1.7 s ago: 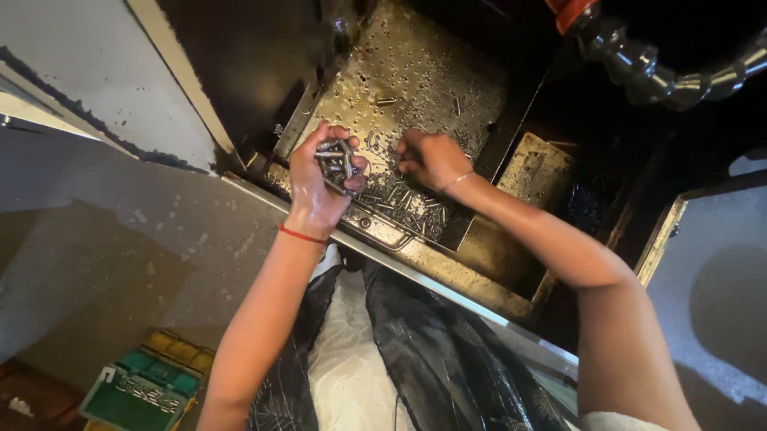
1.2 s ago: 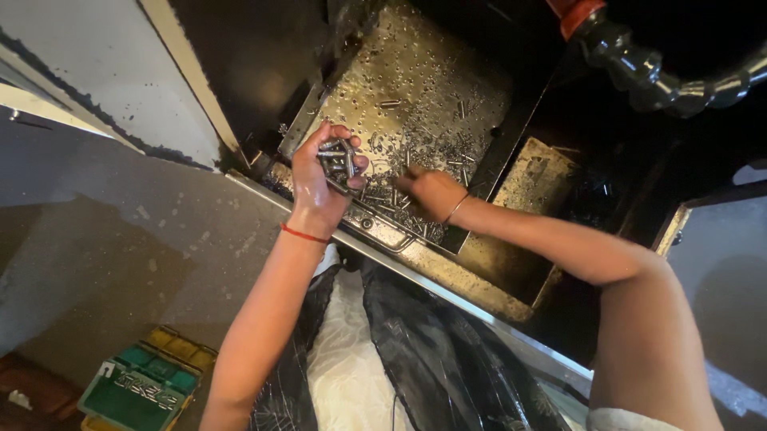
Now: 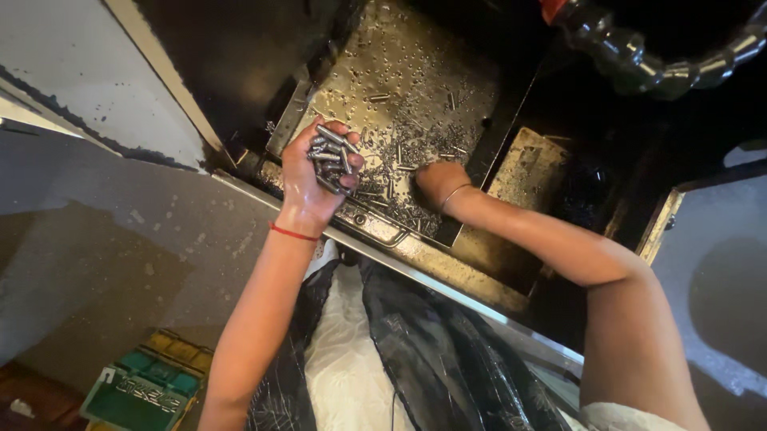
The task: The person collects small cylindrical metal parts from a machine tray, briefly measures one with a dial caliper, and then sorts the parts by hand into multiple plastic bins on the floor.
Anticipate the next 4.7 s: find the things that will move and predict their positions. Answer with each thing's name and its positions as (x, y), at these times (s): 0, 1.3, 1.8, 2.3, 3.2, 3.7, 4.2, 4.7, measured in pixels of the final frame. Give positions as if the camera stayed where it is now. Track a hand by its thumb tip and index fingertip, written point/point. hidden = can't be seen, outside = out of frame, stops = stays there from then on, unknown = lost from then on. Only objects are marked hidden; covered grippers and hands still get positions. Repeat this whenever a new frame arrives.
left hand: (316, 119)/(336, 130) (316, 114)/(340, 121) (314, 116)/(336, 127) (319, 114)/(339, 128) (314, 113)/(335, 125) (310, 111)/(331, 124) (315, 112)/(337, 124) (321, 113)/(353, 115)
right hand: (433, 190)/(432, 184) (376, 120)/(369, 108) (396, 155)/(391, 140) (410, 83)/(403, 76) (383, 112)/(383, 106) (372, 114)/(377, 112) (444, 92)/(463, 88) (405, 67)/(393, 66)

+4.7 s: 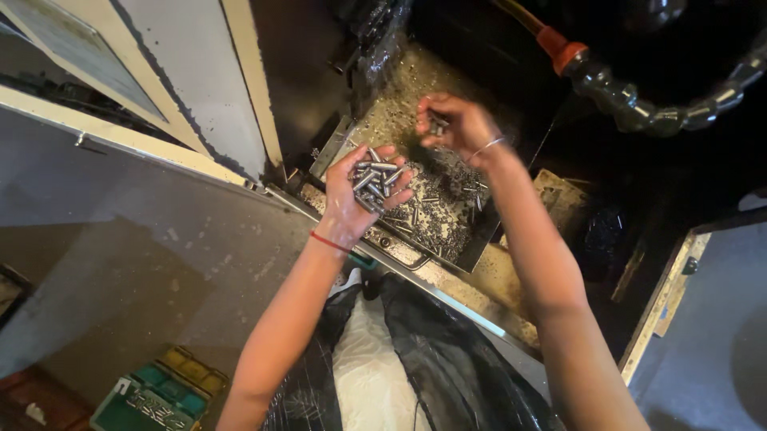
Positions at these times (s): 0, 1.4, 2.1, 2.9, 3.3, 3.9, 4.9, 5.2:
handful of cylindrical metal pins: (374, 182) (362, 184) (360, 187) (361, 185) (359, 188) (357, 188) (362, 185) (364, 186)
left hand: (361, 146)/(389, 149) (349, 152)/(368, 161) (346, 153)/(365, 163) (348, 152)/(367, 159) (346, 154)/(366, 163) (344, 155)/(363, 165) (350, 153)/(368, 162) (354, 151)/(371, 162)
right hand: (437, 111)/(427, 110) (418, 230)/(433, 226) (437, 242)/(454, 245) (434, 192)/(430, 191) (425, 196)/(423, 207) (397, 223)/(394, 199) (453, 175)/(452, 187) (479, 186)/(479, 179)

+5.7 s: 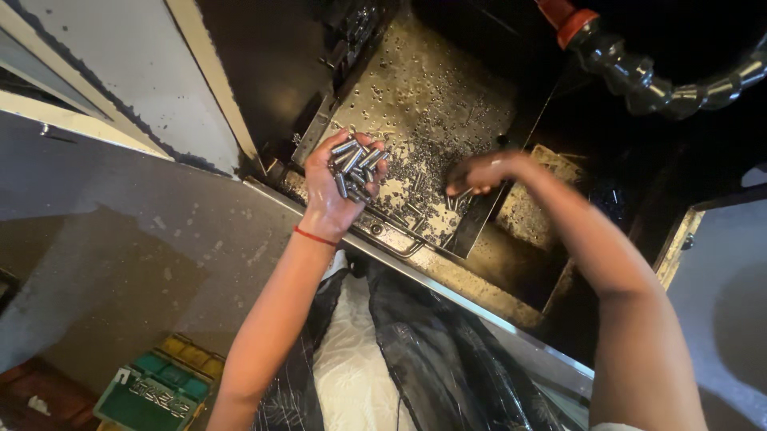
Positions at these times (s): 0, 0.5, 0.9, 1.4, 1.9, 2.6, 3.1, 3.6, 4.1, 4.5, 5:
handful of cylindrical metal pins: (356, 169) (356, 170) (358, 165) (353, 160) (349, 159) (345, 159) (234, 275) outside outside hidden hidden
left hand: (343, 130)/(361, 142) (344, 130)/(362, 143) (346, 129)/(363, 140) (339, 123)/(359, 131) (335, 122)/(354, 130) (325, 118)/(349, 130) (194, 250)/(219, 254) outside outside outside outside
right hand: (447, 190)/(462, 189) (447, 188)/(464, 191) (446, 215)/(454, 200) (444, 155)/(443, 166) (449, 180)/(454, 178) (406, 199)/(408, 193) (447, 157)/(439, 159) (81, 342)/(99, 348) outside (20, 397)/(20, 407) (268, 248)/(283, 266)

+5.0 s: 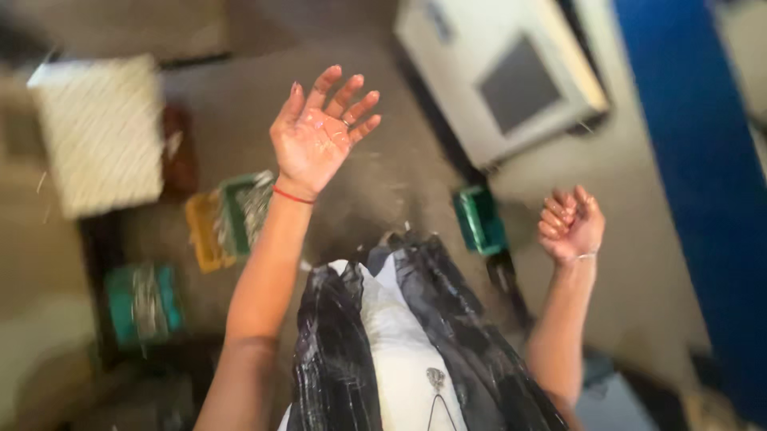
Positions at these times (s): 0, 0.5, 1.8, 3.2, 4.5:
left hand: (296, 88)/(337, 74) outside outside (636, 180)/(626, 165) outside/(764, 195)
right hand: (590, 190)/(584, 210) (758, 254)/outside (702, 236)/(696, 226) (679, 180)/(685, 182) (635, 263)/(645, 280)

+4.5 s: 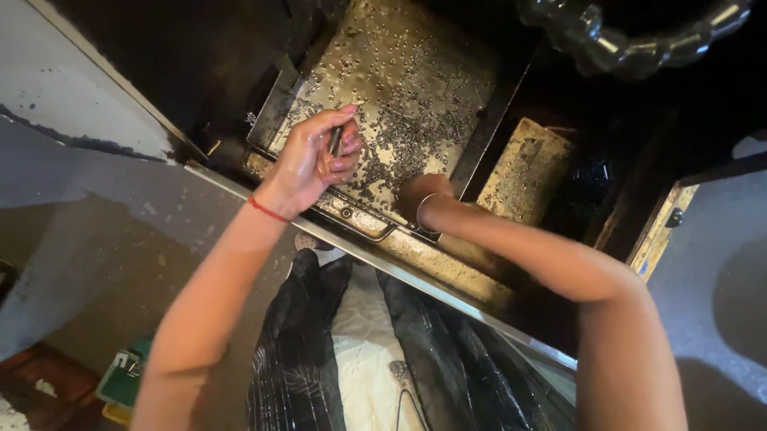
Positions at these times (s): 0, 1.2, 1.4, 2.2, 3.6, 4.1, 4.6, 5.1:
small handful of cylindrical metal pins: (337, 141) (313, 168) (318, 170) (312, 153) (284, 135) (278, 129) (261, 123) (259, 124)
small blue scraper: hidden hidden hidden hidden (382, 106) (390, 184) (446, 206) (473, 245)
left hand: (348, 113)/(339, 140) (303, 129)/(313, 148) (304, 127)/(316, 141) (303, 117)/(311, 129) (273, 102)/(283, 115) (264, 95)/(276, 109) (247, 87)/(256, 100) (243, 90)/(252, 105)
right hand: (391, 205)/(417, 206) (410, 225)/(409, 214) (418, 217)/(418, 208) (668, 213)/(667, 218) (399, 110)/(389, 89) (397, 163)/(385, 169) (449, 176)/(432, 182) (531, 268)/(512, 255)

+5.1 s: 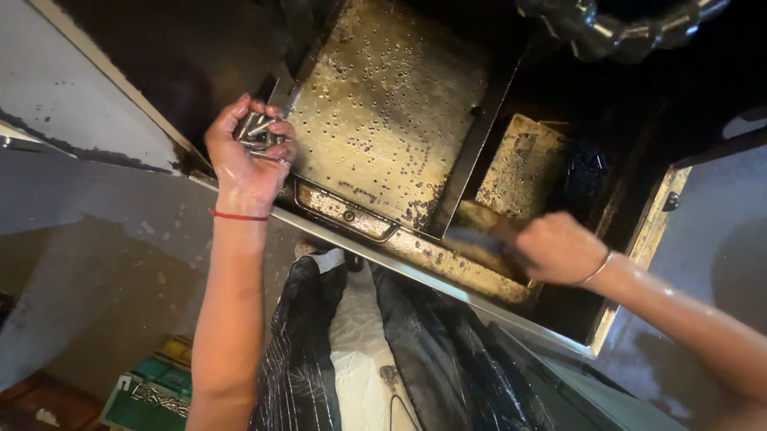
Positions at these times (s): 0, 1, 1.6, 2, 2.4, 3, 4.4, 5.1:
small handful of cylindrical metal pins: (259, 132) (209, 281) outside outside outside outside (130, 396) (149, 395)
small blue scraper: (475, 239) (694, 170) hidden hidden hidden hidden hidden hidden
left hand: (242, 99)/(251, 113) (194, 255)/(201, 267) outside outside outside outside (137, 378)/(133, 391) (157, 378)/(156, 389)
right hand: (532, 258)/(513, 246) (688, 196)/(705, 195) (326, 126)/(329, 109) (161, 157)/(161, 145) outside outside (178, 415)/(192, 405) (177, 369)/(189, 372)

